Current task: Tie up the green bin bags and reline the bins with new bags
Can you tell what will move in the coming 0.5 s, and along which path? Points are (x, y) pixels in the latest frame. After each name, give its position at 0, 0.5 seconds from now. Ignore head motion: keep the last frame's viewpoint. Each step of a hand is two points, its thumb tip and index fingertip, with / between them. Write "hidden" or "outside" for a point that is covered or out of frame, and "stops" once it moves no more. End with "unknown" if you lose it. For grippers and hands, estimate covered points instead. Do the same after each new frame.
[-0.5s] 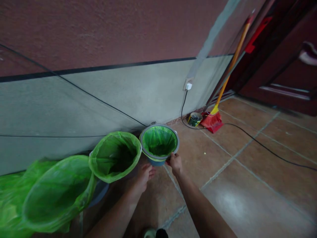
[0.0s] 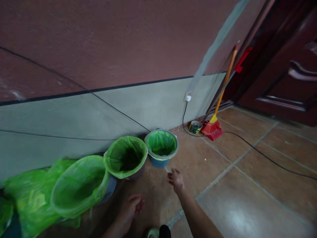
left hand: (142, 197)/(141, 195) outside
right hand: (173, 168)/(172, 170) (117, 207)/(121, 207)

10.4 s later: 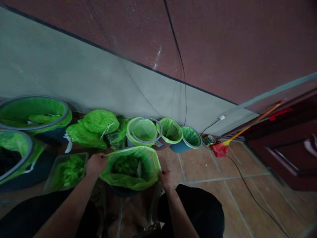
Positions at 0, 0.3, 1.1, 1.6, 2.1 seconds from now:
filled green drawstring bin bag: (131, 169) (132, 168) (124, 179) (128, 175) (122, 177)
left hand: (106, 157)/(106, 159) (111, 151)/(111, 154) (137, 156)/(139, 157) (140, 163)/(139, 170) unknown
right hand: (158, 172)/(157, 175) (164, 165)/(161, 165) (130, 162)/(129, 158) (154, 149)/(153, 153) (137, 148)/(137, 147)

